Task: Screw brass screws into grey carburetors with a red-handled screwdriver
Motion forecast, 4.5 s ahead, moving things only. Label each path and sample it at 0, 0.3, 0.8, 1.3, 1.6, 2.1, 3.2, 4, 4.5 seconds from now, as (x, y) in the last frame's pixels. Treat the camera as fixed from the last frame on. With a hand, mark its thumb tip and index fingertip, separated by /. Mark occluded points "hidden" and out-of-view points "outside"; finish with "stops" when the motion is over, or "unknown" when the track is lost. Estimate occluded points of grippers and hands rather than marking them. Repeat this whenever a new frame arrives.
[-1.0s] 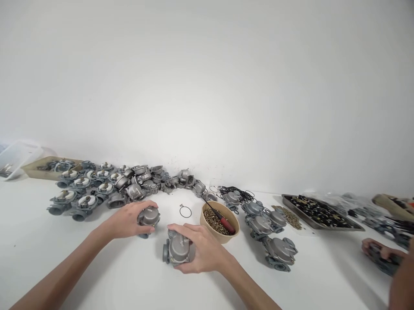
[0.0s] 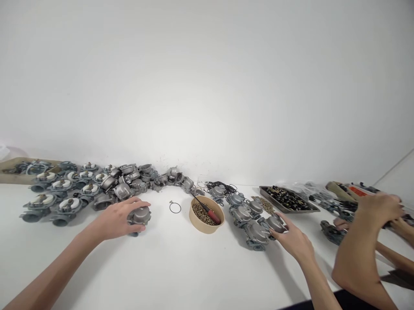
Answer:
grey carburetor with cover: (139, 217) (139, 217) (141, 214) (159, 235) (178, 259) (310, 256) hidden hidden hidden
grey carburetor body with white float: (38, 208) (38, 208) (38, 208) (38, 208) (38, 208) (38, 208) (38, 208) (50, 194) hidden
left hand: (142, 225)/(148, 207) (142, 225)/(149, 205) (141, 228)/(148, 195) (151, 249)/(162, 205) (159, 264)/(171, 221) (160, 267)/(172, 244) (144, 207)/(150, 205) (82, 205)/(69, 197) (76, 208)/(68, 199)
right hand: (272, 225)/(276, 213) (271, 226)/(273, 212) (265, 210)/(270, 199) (160, 258)/(150, 224) (182, 284)/(171, 242) (305, 250)/(311, 241) (229, 220)/(227, 217) (163, 226)/(157, 226) (160, 233)/(155, 229)

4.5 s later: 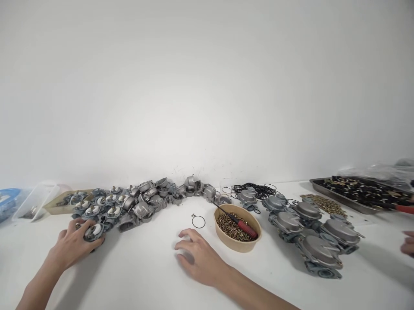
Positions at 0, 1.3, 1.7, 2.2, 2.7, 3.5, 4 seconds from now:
grey carburetor body with white float: hidden hidden (169, 242) (157, 246) stops
grey carburetor body with white float: (94, 233) (184, 244) (189, 236) stops
grey metal carburetor cover: hidden hidden hidden (124, 220) (126, 219) (144, 217) (159, 239)
left hand: (101, 234)/(96, 226) (188, 260)/(184, 230) (178, 257)/(178, 233) (153, 263)/(174, 234) (128, 214)/(127, 213) (149, 221)/(151, 211) (155, 246)/(163, 238)
right hand: (180, 257)/(174, 253) (183, 266)/(178, 225) (189, 244)/(186, 231) (185, 244)/(187, 231) (186, 245)/(187, 227) (190, 243)/(185, 227) (190, 239)/(185, 225)

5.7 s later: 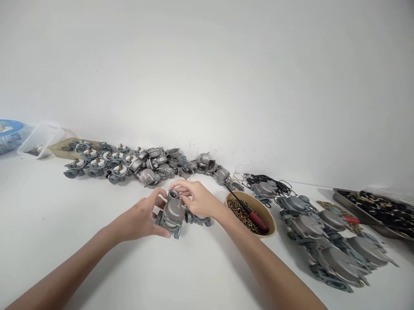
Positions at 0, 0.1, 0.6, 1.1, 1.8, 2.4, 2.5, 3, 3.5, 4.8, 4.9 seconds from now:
grey carburetor body with white float: (169, 225) (169, 223) (170, 224) (170, 225) (172, 230) (174, 235) stops
grey metal carburetor cover: (173, 211) (172, 212) (172, 217) (172, 217) (172, 220) (176, 224) stops
small brass screw: hidden hidden hidden hidden hidden hidden hidden (182, 216) (186, 206) (184, 216) (187, 220)
left hand: (169, 232)/(168, 200) (170, 232)/(168, 197) (169, 239)/(174, 199) (170, 238)/(174, 202) (175, 230)/(176, 195) (180, 224)/(181, 228) (179, 222)/(180, 227) (174, 217)/(184, 218) (172, 224)/(175, 228) (167, 231)/(166, 237) (167, 231)/(164, 232)
right hand: (185, 197)/(169, 191) (182, 200)/(167, 193) (217, 194)/(213, 193) (226, 206)/(229, 200) (227, 199)/(228, 202) (178, 230)/(179, 221) (177, 231)/(179, 223) (180, 231)/(178, 218) (184, 205)/(185, 206) (189, 216)/(185, 216) (190, 221)/(186, 220)

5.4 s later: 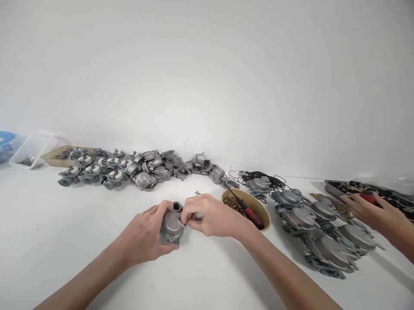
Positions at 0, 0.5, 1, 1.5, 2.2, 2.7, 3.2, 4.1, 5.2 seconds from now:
red-handled screwdriver: (250, 214) (250, 214) (250, 214) (250, 214) (250, 214) (250, 214) (250, 214) (250, 210) (227, 189)
left hand: (172, 244)/(172, 216) (163, 234)/(172, 212) (169, 243)/(178, 210) (169, 241)/(180, 210) (166, 243)/(179, 210) (165, 244)/(178, 207) (170, 241)/(178, 210) (169, 233)/(173, 210) (173, 243)/(177, 215)
right hand: (192, 220)/(187, 228) (192, 223)/(188, 231) (192, 228)/(190, 235) (191, 230)/(192, 241) (185, 221)/(177, 220) (186, 220)/(181, 219) (212, 186)/(211, 188) (240, 200)/(242, 198) (219, 194)/(218, 191)

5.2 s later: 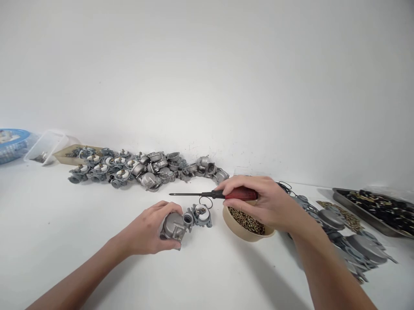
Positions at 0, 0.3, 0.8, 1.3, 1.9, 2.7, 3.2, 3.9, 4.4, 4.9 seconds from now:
red-handled screwdriver: (234, 194) (234, 186) (211, 194) (188, 203) (189, 206) (196, 202) (197, 199) (169, 268) hidden hidden
left hand: (177, 244)/(182, 217) (179, 250)/(181, 220) (177, 246)/(181, 221) (178, 249)/(182, 217) (179, 249)/(180, 219) (180, 252)/(185, 219) (177, 253)/(186, 218) (179, 249)/(187, 217) (175, 243)/(183, 214) (173, 242)/(180, 213)
right hand: (226, 199)/(224, 195) (230, 194)/(233, 175) (211, 200)/(204, 180) (194, 209)/(175, 182) (184, 214)/(171, 197) (192, 209)/(175, 188) (185, 211)/(180, 186) (195, 201)/(172, 193) outside outside

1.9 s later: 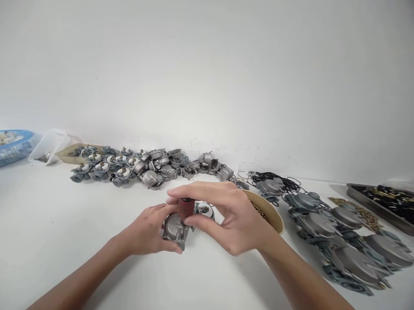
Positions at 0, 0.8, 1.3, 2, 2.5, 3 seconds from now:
red-handled screwdriver: (186, 209) (193, 205) (196, 200) (164, 280) hidden hidden
left hand: (181, 249)/(182, 218) (182, 252)/(188, 218) (179, 253)/(188, 217) (181, 249)/(189, 216) (177, 243)/(185, 213) (174, 242)/(182, 212)
right hand: (184, 216)/(167, 198) (192, 210)/(172, 187) (184, 212)/(178, 185) (196, 201)/(170, 193) outside outside

